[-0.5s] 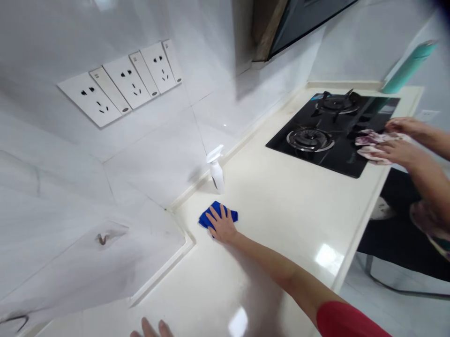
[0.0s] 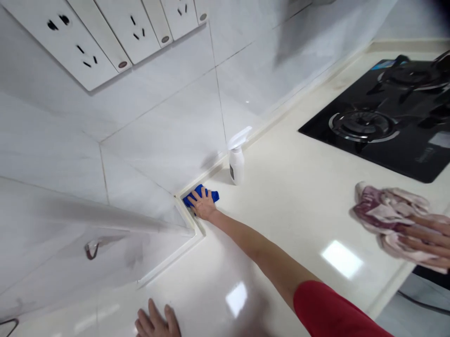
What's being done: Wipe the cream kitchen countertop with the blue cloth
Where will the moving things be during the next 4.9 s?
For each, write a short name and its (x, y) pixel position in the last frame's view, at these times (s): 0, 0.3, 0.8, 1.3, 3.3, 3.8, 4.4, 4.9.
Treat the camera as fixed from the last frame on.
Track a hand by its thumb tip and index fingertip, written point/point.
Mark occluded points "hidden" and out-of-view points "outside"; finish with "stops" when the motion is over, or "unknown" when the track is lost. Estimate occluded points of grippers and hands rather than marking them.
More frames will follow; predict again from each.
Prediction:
blue cloth: (200, 197) (212, 213) (202, 298) (238, 256) outside outside (292, 263) (176, 328)
left hand: (166, 309)/(149, 303) (165, 309)/(150, 304) (165, 316)/(151, 308) outside unknown
right hand: (191, 207)/(188, 199) (205, 226)/(199, 214) (194, 336)/(187, 301) (228, 267)/(224, 246) outside outside (272, 267)/(277, 246) outside/(164, 323)

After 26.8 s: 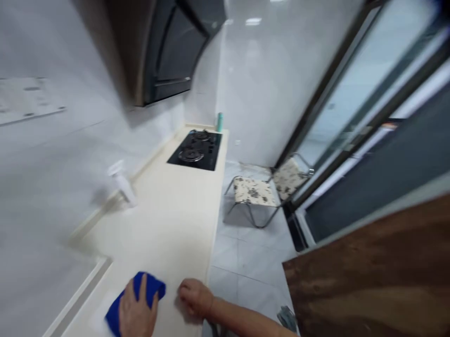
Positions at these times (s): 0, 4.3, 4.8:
blue cloth: (134, 301) outside outside
left hand: (149, 294)/(141, 276) outside outside

